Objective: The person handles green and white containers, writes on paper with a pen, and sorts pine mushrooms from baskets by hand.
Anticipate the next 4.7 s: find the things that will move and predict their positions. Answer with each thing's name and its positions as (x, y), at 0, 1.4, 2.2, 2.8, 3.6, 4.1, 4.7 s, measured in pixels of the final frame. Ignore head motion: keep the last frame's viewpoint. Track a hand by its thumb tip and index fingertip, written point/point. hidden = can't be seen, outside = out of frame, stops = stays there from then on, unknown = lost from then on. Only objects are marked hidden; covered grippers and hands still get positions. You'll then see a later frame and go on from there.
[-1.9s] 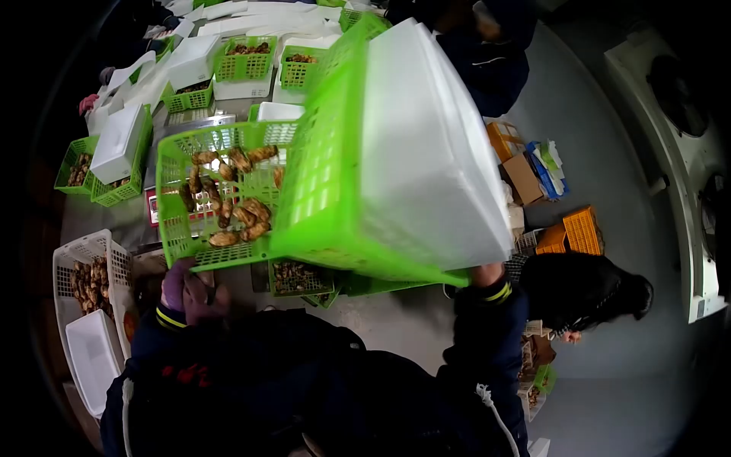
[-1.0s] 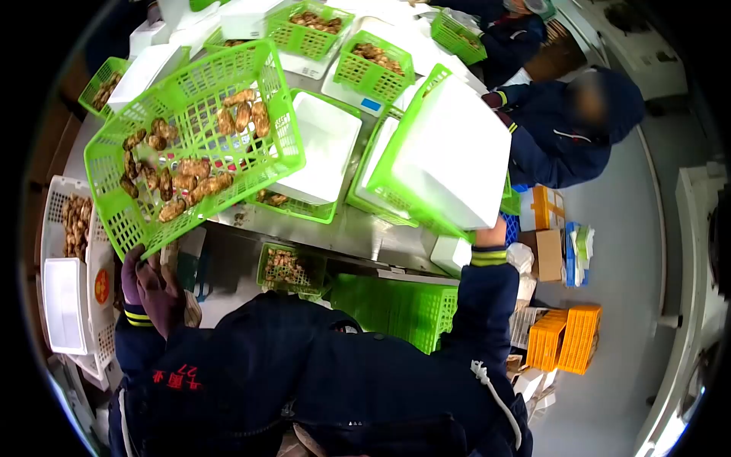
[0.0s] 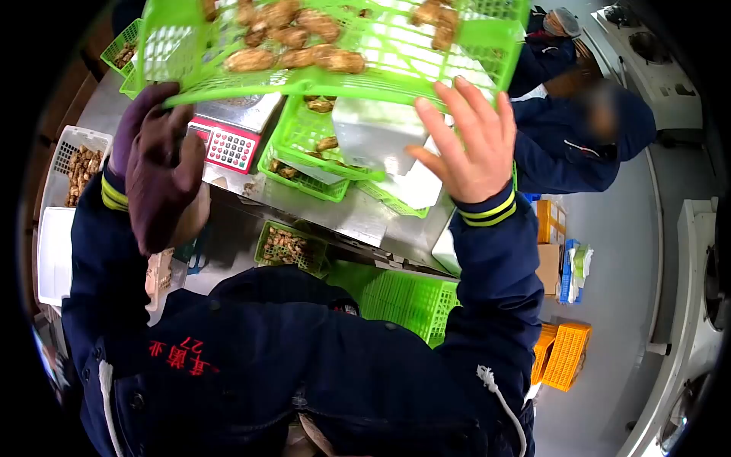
green basket with mushrooms: (331, 40) (444, 169) stops
green basket holding a foam box: (333, 143) (333, 143) (307, 131) (342, 133) stops
white foam box: (380, 131) (342, 94) (340, 98) (364, 92) stops
white foam box: (56, 254) (56, 254) (59, 258) (511, 111) (471, 124) (459, 142) (459, 142)
purple work glove: (163, 189) (245, 154) (99, 333) (405, 211) (425, 177) (397, 279) (300, 208)
left hand: (184, 139)/(195, 111) (308, 139)/(319, 84) (70, 312)/(66, 299) (432, 169)/(459, 127) (477, 137)/(471, 127) (417, 263)/(410, 248) (294, 165)/(287, 164)
right hand: (432, 149)/(426, 107) (378, 146)/(401, 116) (328, 166)/(327, 156) (434, 268)/(441, 261) (465, 313)/(471, 308) (437, 281)/(439, 265) (425, 209)/(427, 207)

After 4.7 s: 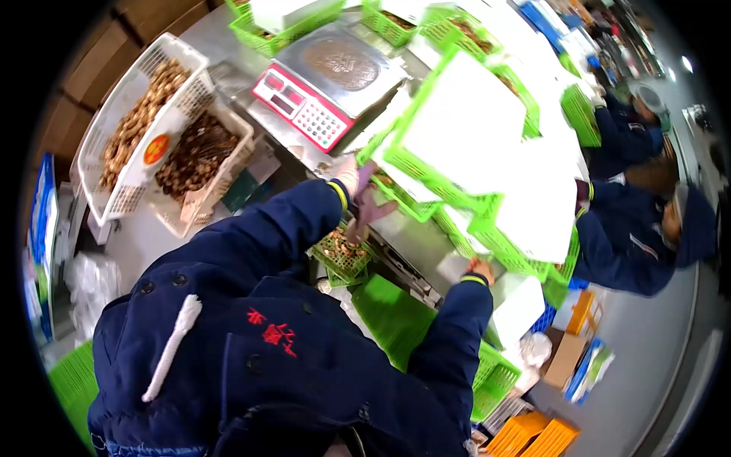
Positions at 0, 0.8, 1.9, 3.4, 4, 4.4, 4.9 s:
purple work glove: (365, 208) (241, 284) (75, 324) (41, 280) (45, 290) (47, 301) (43, 287)
left hand: (376, 164)/(369, 160) (196, 251)/(208, 251) (73, 324)/(72, 323) (40, 279)/(41, 277) (44, 288)/(45, 287) (46, 299)/(46, 296) (42, 285)/(43, 281)
right hand: (482, 258)/(484, 257) (267, 285)/(261, 272) (84, 302)/(87, 302) (45, 231)/(48, 225) unknown

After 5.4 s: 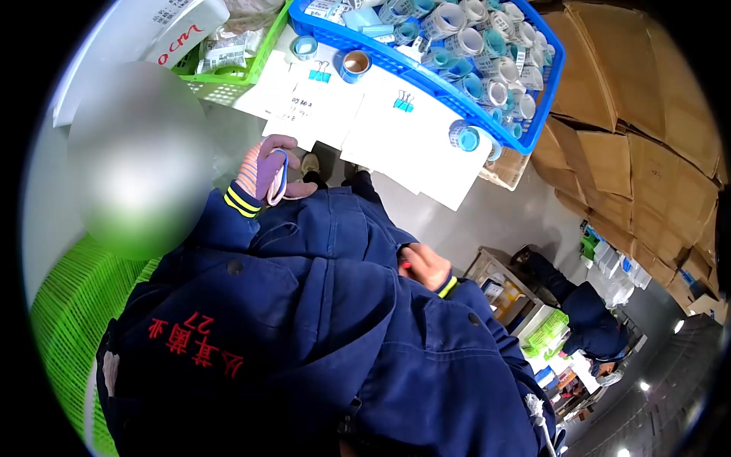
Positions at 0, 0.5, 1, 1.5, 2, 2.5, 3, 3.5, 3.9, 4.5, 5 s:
purple work glove: (282, 177) (302, 160) (327, 222) (318, 154) (317, 155) (348, 185) (347, 189) (347, 194) (318, 159) (313, 156) (345, 182)
red pen: (405, 266) (413, 169) (525, 193) (417, 144) (421, 143) (423, 161) (413, 167) (404, 172) (418, 165) (408, 157) (421, 161)
red pen cap: hidden (372, 175) (352, 216) (374, 166) (374, 164) (365, 158) (367, 165) (365, 175) (370, 170) (370, 166) (362, 157)
left hand: (285, 156)/(294, 145) (356, 191)/(366, 159) (332, 228)/(337, 211) (364, 170)/(368, 156) (364, 168)/(368, 155) (358, 167)/(365, 158) (359, 175)/(366, 164) (361, 185)/(360, 174) (360, 176)/(362, 160) (358, 171)/(365, 157) (355, 166)/(360, 158)
right hand: (407, 262)/(407, 251) (434, 163)/(426, 164) (522, 183)/(505, 184) (403, 132)/(400, 132) (410, 131)/(406, 131) (413, 149)/(407, 153) (399, 159)/(395, 163) (391, 162)/(388, 167) (408, 154)/(404, 154) (395, 149)/(393, 146) (406, 153)/(404, 154)

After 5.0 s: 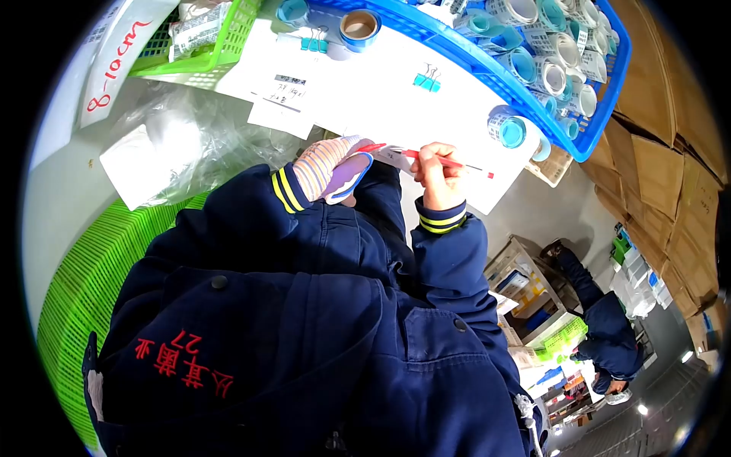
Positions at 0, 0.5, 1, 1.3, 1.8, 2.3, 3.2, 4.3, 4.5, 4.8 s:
purple work glove: (347, 181) (337, 207) (308, 179) (301, 182) (416, 289) (473, 356) (412, 406) hidden hidden hidden
red pen: (445, 162) (413, 176) (437, 324) (401, 295) hidden hidden hidden hidden hidden hidden
red pen cap: (370, 149) (370, 178) hidden hidden hidden hidden hidden hidden hidden hidden
left hand: (361, 161)/(369, 149) (348, 205)/(359, 175) (328, 160)/(339, 148) (313, 156)/(325, 142) (428, 280)/(438, 263) (455, 374)/(463, 381) (399, 409)/(398, 414) (410, 423)/(411, 425) (412, 423)/(414, 424) (412, 418)/(413, 417)
right hand: (426, 151)/(424, 152) (391, 174)/(388, 174) (416, 311)/(413, 304) (399, 300)/(402, 290) (416, 334)/(417, 326) (468, 349)/(474, 338) (417, 403)/(420, 398) (396, 423)/(395, 420) stops

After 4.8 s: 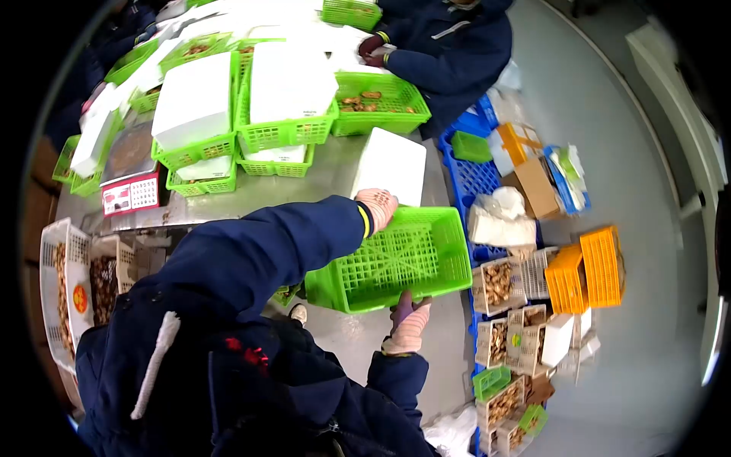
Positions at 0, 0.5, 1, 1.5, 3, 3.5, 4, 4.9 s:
green plastic basket: (400, 258) (454, 220) (114, 241) (110, 150) (100, 148) stops
handful of pine mushrooms: hidden hidden hidden hidden (72, 267) (62, 269) (63, 284) (58, 285)
handful of pine mushrooms: hidden hidden hidden hidden hidden hidden (48, 314) (56, 332)
left hand: (385, 214)/(384, 209) (393, 176)/(386, 168) (67, 277)/(55, 268) (72, 348)/(67, 346) (66, 291)/(67, 286) (71, 304)/(72, 304) unknown
right hand: (407, 290)/(420, 288) (450, 287)/(462, 273) (143, 261)/(144, 249) (122, 157)/(117, 171) (68, 269)/(69, 271) (57, 273)/(58, 273) (58, 289)/(58, 290) (50, 292)/(53, 293)

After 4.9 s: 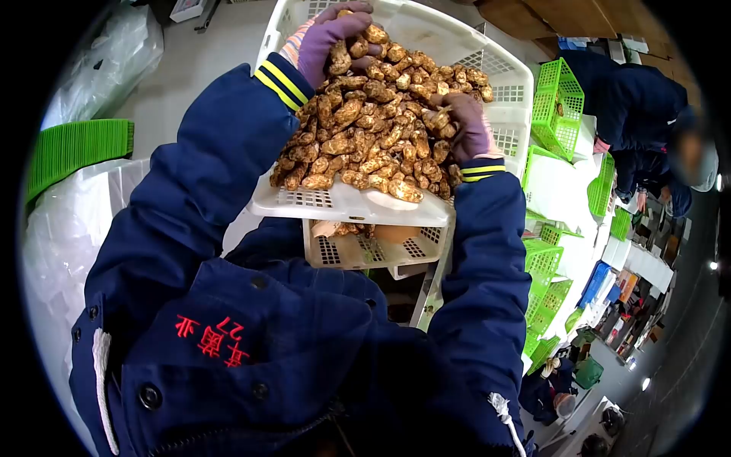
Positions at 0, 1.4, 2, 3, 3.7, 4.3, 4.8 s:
handful of pine mushrooms: (441, 117) (389, 135) (536, 286) (528, 270) stops
handful of pine mushrooms: (352, 48) (349, 110) (363, 103) (518, 300) hidden hidden hidden
handful of pine mushrooms: hidden hidden hidden hidden hidden (370, 45) (355, 34)
left hand: (360, 20)/(369, 16) (345, 137)/(351, 124) (375, 135)/(368, 127) (557, 259)/(555, 247) (351, 109)/(374, 98) (382, 64)/(389, 51) (365, 123)/(366, 116)
right hand: (446, 103)/(436, 99) (396, 161)/(392, 133) (538, 287)/(541, 283) (526, 306)/(532, 303) (387, 115)/(406, 102) (392, 123)/(398, 117) (452, 118)/(438, 108)

